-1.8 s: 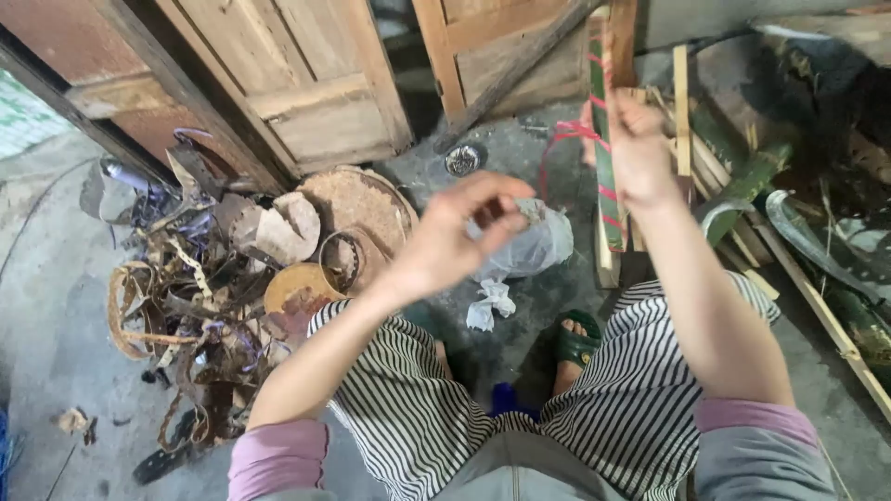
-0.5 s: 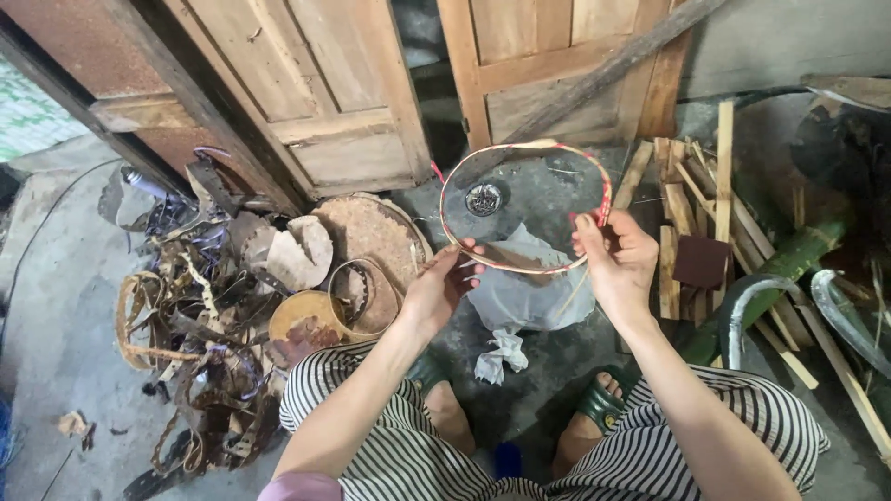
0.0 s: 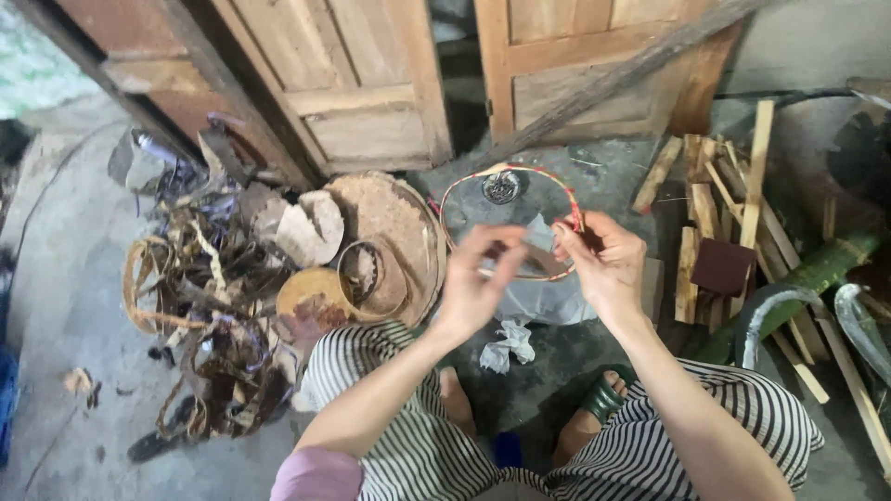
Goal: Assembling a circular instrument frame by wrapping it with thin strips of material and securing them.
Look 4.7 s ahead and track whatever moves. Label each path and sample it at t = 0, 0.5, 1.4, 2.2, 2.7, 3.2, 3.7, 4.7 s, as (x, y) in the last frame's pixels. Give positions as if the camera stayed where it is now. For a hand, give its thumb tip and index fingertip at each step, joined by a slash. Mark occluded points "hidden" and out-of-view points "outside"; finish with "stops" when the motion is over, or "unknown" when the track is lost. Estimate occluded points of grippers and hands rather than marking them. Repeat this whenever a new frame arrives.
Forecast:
bamboo hoop: (511, 223) (499, 241) (464, 255) (466, 266) (478, 246) (468, 271) (471, 272) (474, 293)
red plastic string: (567, 237) (524, 258) (531, 240) (521, 261) (514, 265) (498, 270) stops
left hand: (527, 251)/(525, 232) (523, 238)/(537, 226) (517, 249)/(522, 232) (511, 245)/(516, 234) (519, 236)/(518, 231) (519, 239)/(512, 227) (501, 224)/(504, 225) (512, 236)/(515, 235)
right hand: (553, 227)/(559, 227) (528, 248)/(533, 246) (526, 237)/(522, 242) (535, 243)/(521, 221) (523, 255)/(516, 230) (523, 246)/(520, 221) (524, 253)/(522, 229) (519, 243)/(512, 228)

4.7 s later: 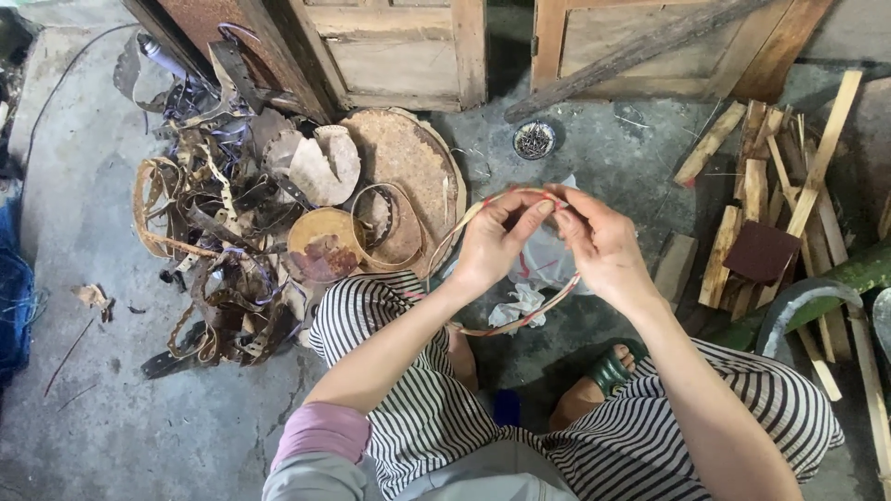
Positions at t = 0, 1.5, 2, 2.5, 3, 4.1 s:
bamboo hoop: (503, 260) (540, 263) (542, 281) (590, 233) (564, 252) (564, 265)
red plastic string: (533, 234) (504, 250) (479, 249) (531, 191) (576, 219) (564, 228)
left hand: (554, 203)/(557, 201) (526, 211)/(530, 205) (529, 223)/(523, 227) (455, 183)/(446, 166) (537, 196)/(575, 170) (530, 208)/(577, 181)
right hand: (558, 211)/(552, 193) (542, 240)/(544, 239) (558, 224)/(543, 213) (646, 171)/(627, 171) (610, 192)/(597, 193) (602, 206)/(592, 202)

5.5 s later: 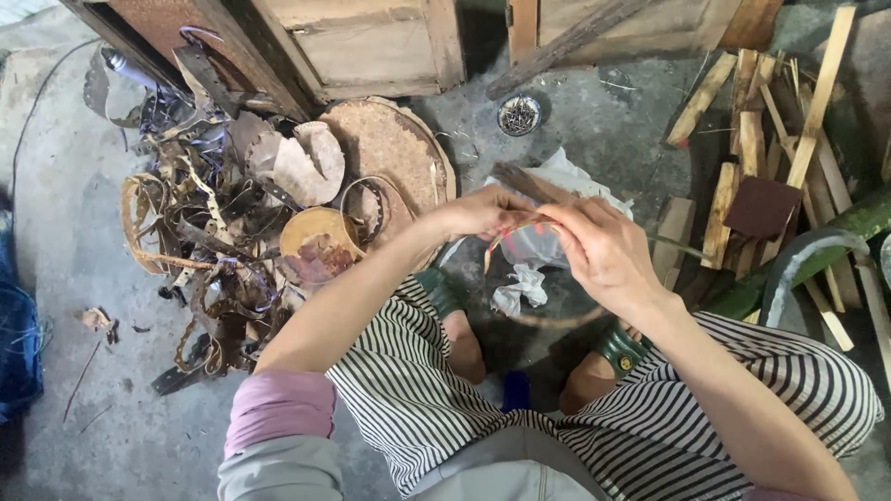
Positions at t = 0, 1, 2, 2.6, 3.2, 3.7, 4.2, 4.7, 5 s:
bamboo hoop: (551, 269) (541, 242) (566, 219) (534, 256) (539, 266) (569, 237) (546, 252) (534, 271) (545, 272)
red plastic string: (510, 234) (562, 185) (538, 208) (466, 261) (512, 235) (579, 170) (566, 186) (547, 201) (527, 200)
left hand: (526, 216)/(541, 219) (562, 230)/(563, 180) (512, 216)/(522, 214) (522, 219)/(528, 221) (530, 216)/(532, 219) (482, 170)/(490, 160) (551, 217)/(566, 221) (532, 224)/(540, 219) (520, 180)/(525, 178)
right hand: (553, 227)/(544, 215) (574, 186)/(565, 178) (553, 209)/(554, 199) (540, 227)/(536, 221) (550, 217)/(542, 214) (594, 175)/(590, 176) (571, 186)/(562, 183) (553, 195)/(544, 187) (538, 219)/(536, 216)

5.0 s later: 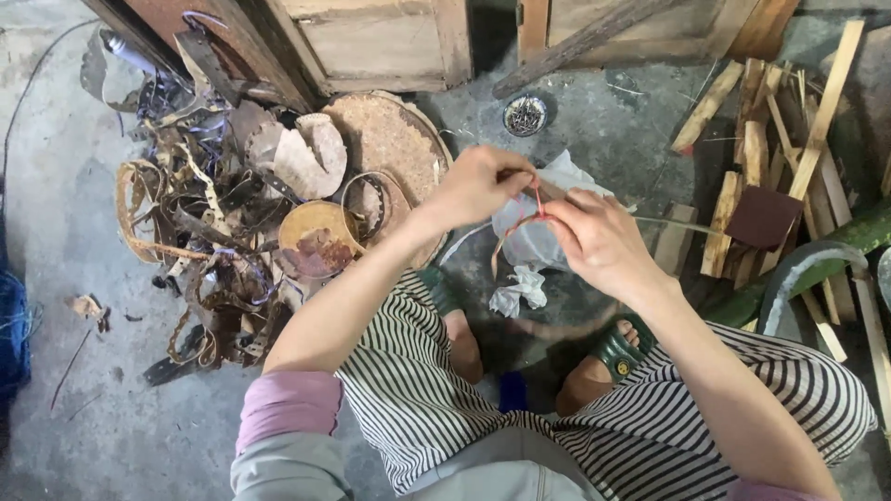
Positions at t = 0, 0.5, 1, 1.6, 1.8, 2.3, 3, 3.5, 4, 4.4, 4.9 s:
bamboo hoop: (553, 274) (518, 258) (525, 254) (514, 200) (523, 196) (557, 188) (547, 208) (557, 214) (551, 238) (570, 210) (545, 211)
red plastic string: (539, 202) (538, 201) (543, 208) (577, 178) (575, 190) (563, 209) (548, 224) (541, 224) (537, 225) (574, 224) (578, 194)
left hand: (533, 181)/(538, 179) (518, 194)/(523, 195) (526, 219)/(525, 224) (546, 221)/(566, 174) (555, 208)/(571, 204) (534, 220)/(549, 215) (529, 241)/(537, 240) (553, 227)/(557, 231) (533, 217)/(536, 217) (551, 180)/(559, 179) (548, 229)/(569, 225)
right hand: (548, 221)/(546, 218) (568, 227)/(554, 202) (586, 200)/(569, 193) (578, 184)/(574, 178) (581, 183)/(576, 172) (560, 224)/(558, 219) (561, 233)/(548, 219) (559, 241)/(555, 242) (558, 253)/(543, 227) (589, 207)/(581, 202) (579, 204)/(571, 193)

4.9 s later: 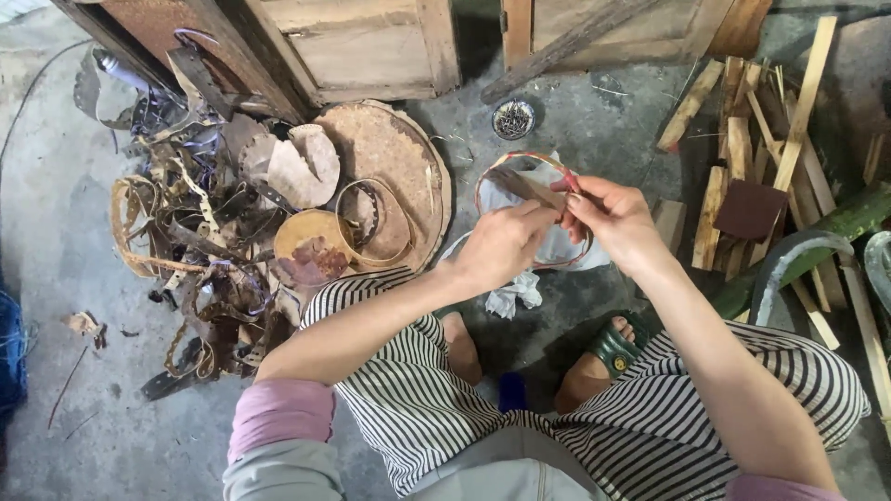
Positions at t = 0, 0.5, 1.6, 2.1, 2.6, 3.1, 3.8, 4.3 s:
bamboo hoop: (535, 209) (540, 210) (532, 190) (514, 215) (504, 246) (508, 239) (541, 236) (545, 226)
red plastic string: (565, 191) (549, 200) (580, 176) (560, 199) (545, 212) (544, 216) (534, 221) (530, 208)
left hand: (537, 226)/(558, 221) (525, 224)/(531, 228) (548, 228)/(558, 180) (525, 233)/(534, 234) (507, 233)/(511, 235) (506, 236)/(510, 237) (526, 211)/(526, 211) (530, 190)/(535, 187)
right hand: (567, 200)/(559, 190) (557, 207)/(546, 199) (576, 186)/(570, 184) (580, 188)/(566, 195) (570, 204)/(555, 201) (564, 203)/(555, 206) (542, 229)/(542, 222) (543, 227)/(540, 220)

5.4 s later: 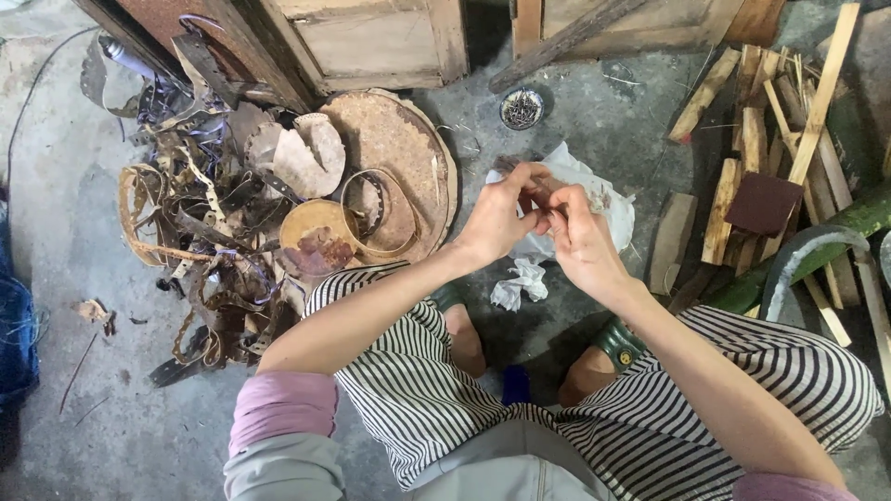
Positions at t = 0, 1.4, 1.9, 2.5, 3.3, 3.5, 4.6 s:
bamboo hoop: (554, 216) (554, 218) (545, 222) (546, 209) (548, 176) (548, 168) (535, 217)
red plastic string: (540, 206) (543, 194) (551, 206) (552, 195) (536, 183) (541, 178) (515, 218)
left hand: (538, 213)/(548, 176) (542, 199)/(537, 171) (552, 197)/(554, 191) (551, 195)/(551, 195) (523, 186)/(524, 191) (519, 177)/(520, 182) (526, 188)/(532, 208)
right hand: (550, 215)/(548, 207) (554, 200)/(552, 197) (559, 194)/(554, 199) (553, 192)/(553, 195) (561, 195)/(552, 182) (560, 193)/(553, 177) (545, 231)/(542, 221)

